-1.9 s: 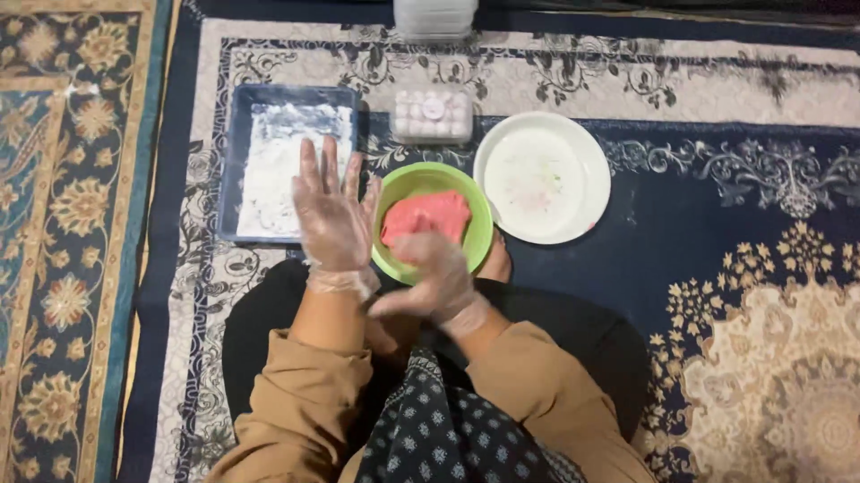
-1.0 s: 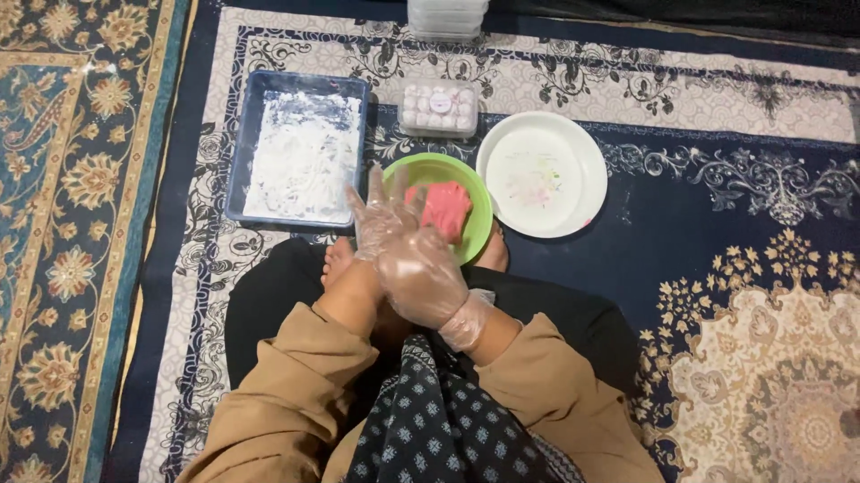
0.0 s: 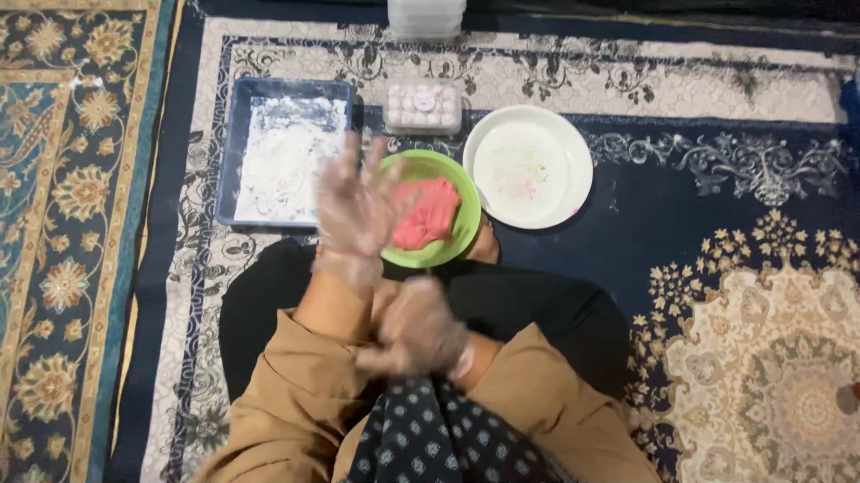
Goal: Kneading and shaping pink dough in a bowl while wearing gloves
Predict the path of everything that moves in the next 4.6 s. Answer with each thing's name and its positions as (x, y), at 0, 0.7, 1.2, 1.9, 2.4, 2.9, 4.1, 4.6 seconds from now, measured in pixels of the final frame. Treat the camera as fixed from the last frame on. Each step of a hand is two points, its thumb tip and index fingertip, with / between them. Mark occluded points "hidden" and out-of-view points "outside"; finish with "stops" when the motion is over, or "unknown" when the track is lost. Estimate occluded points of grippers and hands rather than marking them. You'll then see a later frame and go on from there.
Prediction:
pink dough: (426, 212) (426, 212) (426, 212) (405, 202) (408, 217) (411, 208) (427, 197) (429, 190)
left hand: (338, 159)/(354, 138) (288, 207)/(295, 151) (370, 171)/(370, 148) (427, 214)/(423, 191) (437, 232)/(426, 197) (440, 235)/(425, 195) (429, 198)/(427, 188) (438, 191)/(432, 185)
right hand: (354, 360)/(378, 343) (373, 284)/(385, 281) (398, 244)/(399, 224) (443, 187)/(452, 189) (439, 228)/(444, 216) (446, 215)/(447, 207) (439, 212)/(441, 206) (431, 197)/(429, 190)

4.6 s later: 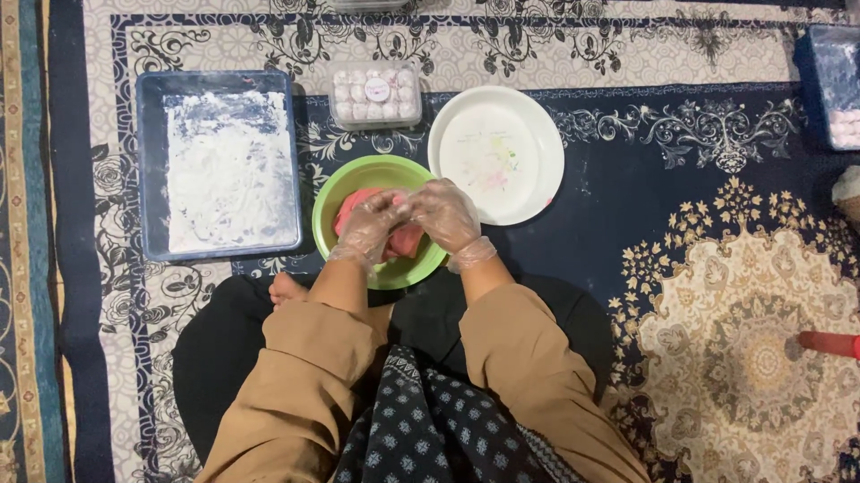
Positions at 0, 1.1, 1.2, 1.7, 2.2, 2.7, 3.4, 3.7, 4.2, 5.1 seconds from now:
pink dough: (399, 201) (399, 197) (397, 198) (394, 202) (393, 195) (337, 181) (352, 173) (347, 161) (342, 165) (348, 169)
left hand: (411, 203)/(402, 193) (412, 197)/(399, 183) (419, 197)/(404, 183) (391, 194)/(387, 183) (392, 201)/(387, 185) (343, 188)/(333, 169) (341, 163)/(336, 152) (347, 159)/(342, 151) (346, 169)/(334, 153) (347, 179)/(340, 169)
right hand: (403, 209)/(399, 202) (413, 204)/(408, 198) (414, 206)/(409, 198) (416, 221)/(417, 216) (415, 218)/(417, 209) (436, 207)/(440, 175) (344, 183)/(346, 158) (337, 178)/(336, 147) (341, 169)/(340, 149) (352, 154)/(354, 144)

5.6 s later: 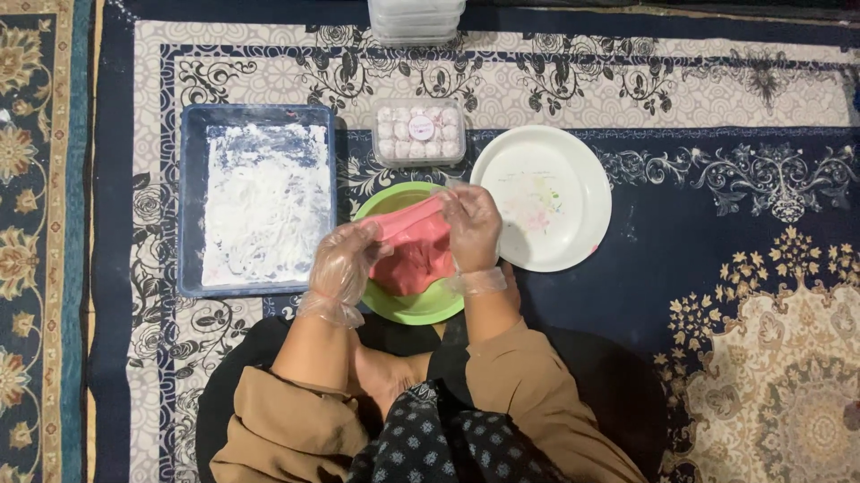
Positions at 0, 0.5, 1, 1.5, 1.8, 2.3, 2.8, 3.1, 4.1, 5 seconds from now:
pink dough: (407, 219) (388, 214) (404, 223) (408, 222) (412, 218) (398, 221) (396, 221) (396, 222) (404, 223) (388, 224)
left hand: (373, 227)/(375, 226) (389, 224)/(383, 216) (406, 237)/(399, 220) (388, 225)/(387, 220) (396, 228)/(393, 212) (395, 234)/(387, 220) (391, 229)/(383, 218) (393, 223)/(388, 214) (402, 223)/(392, 211) (393, 222)/(388, 207)
right hand: (437, 193)/(446, 183) (408, 224)/(413, 191) (403, 230)/(407, 207) (424, 212)/(433, 192) (420, 212)/(436, 204) (427, 215)/(413, 195) (395, 238)/(392, 208) (392, 234)/(398, 207) (389, 226)/(398, 219) (392, 243)/(398, 203)

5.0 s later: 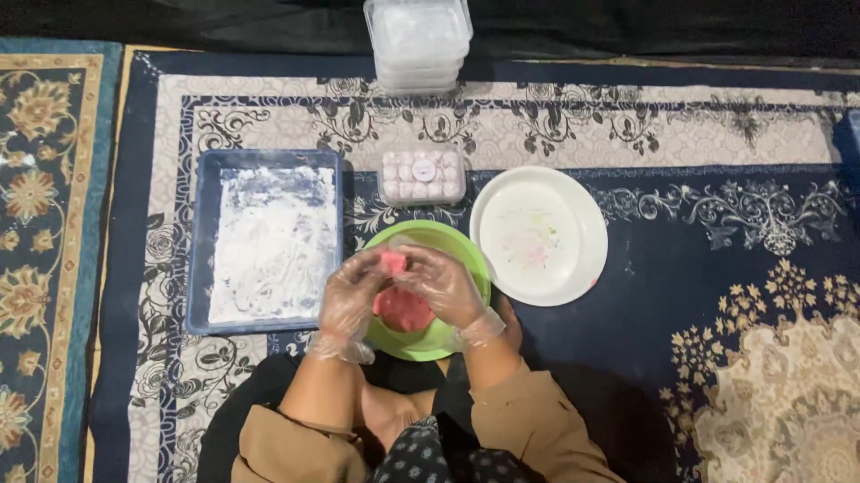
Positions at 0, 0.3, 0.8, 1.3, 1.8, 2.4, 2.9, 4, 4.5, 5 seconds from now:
pink dough: (392, 262) (393, 266) (394, 262) (421, 252) (393, 258) (394, 267) (398, 260) (412, 275) (400, 271) (397, 265)
left hand: (397, 260)/(392, 245) (399, 269)/(390, 254) (368, 262)/(368, 261) (389, 264)/(383, 260) (390, 266)/(386, 251) (395, 268)/(390, 251) (400, 266)/(392, 250) (403, 267)/(392, 252) (394, 273)/(387, 262) (399, 269)/(397, 257)
right hand: (396, 280)/(402, 241) (393, 280)/(398, 248) (425, 248)/(427, 240) (413, 249)/(432, 246) (401, 267)/(409, 234) (397, 275)/(389, 264) (396, 272)/(399, 248) (389, 282)/(395, 260) (389, 291)/(393, 251) (388, 301)/(390, 248)

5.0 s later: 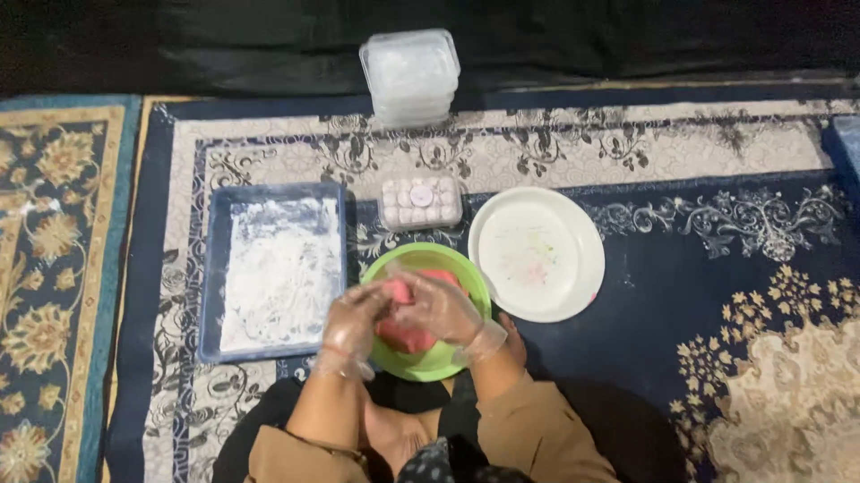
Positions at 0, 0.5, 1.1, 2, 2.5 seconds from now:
pink dough: (396, 290) (411, 293) (412, 300) (401, 301) (398, 304)
right hand: (388, 324)/(389, 274) (396, 300)/(393, 280) (395, 307)/(393, 287) (385, 315)/(376, 275) (384, 312)/(375, 280)

